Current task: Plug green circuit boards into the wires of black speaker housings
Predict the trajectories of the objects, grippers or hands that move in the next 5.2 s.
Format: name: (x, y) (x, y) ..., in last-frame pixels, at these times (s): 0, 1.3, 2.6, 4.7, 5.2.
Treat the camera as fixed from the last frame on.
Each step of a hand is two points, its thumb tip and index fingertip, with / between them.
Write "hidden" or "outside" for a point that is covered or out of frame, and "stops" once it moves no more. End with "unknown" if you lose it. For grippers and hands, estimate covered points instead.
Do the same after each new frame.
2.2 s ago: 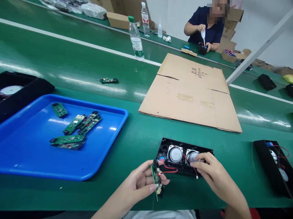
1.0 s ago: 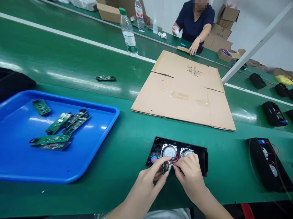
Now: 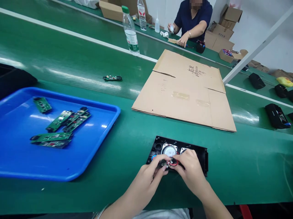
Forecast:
black speaker housing: (178, 156) (178, 156) (178, 155) (270, 164) (270, 164)
green circuit board: (165, 164) (168, 158) (171, 155) (271, 160) (271, 160)
black speaker housing: (200, 46) (200, 46) (200, 46) (187, 132) (185, 139)
left hand: (166, 166)/(171, 163) (173, 162)/(175, 153) (179, 161)/(178, 153) (164, 127)/(167, 123) (154, 108)/(153, 109)
right hand: (175, 161)/(173, 158) (183, 161)/(176, 162) (181, 174)/(184, 143) unknown

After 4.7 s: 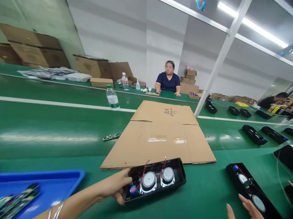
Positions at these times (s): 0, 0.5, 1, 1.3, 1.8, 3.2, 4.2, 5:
black speaker housing: (156, 180) (155, 190) (154, 202) (152, 207) stops
green circuit board: (112, 137) (112, 137) (110, 138) (110, 174) outside outside (140, 214) (138, 218)
left hand: (133, 181)/(139, 174) (125, 159)/(125, 161) (113, 140)/(112, 138) (104, 178)/(112, 173) outside/(122, 217) outside outside/(147, 207) (145, 217)/(149, 206)

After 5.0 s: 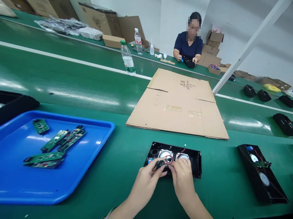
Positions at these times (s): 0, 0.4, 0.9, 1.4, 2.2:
green circuit board: (161, 164) (161, 164) (160, 163) (160, 160) (168, 164)
left hand: (168, 165)/(170, 159) (166, 166)/(170, 160) (164, 163)/(166, 161) (161, 160)/(161, 161) (172, 165)/(171, 165)
right hand: (173, 164)/(169, 166) (170, 164)/(168, 163) (179, 155)/(181, 151) (179, 163)/(177, 164) (179, 162)/(175, 165)

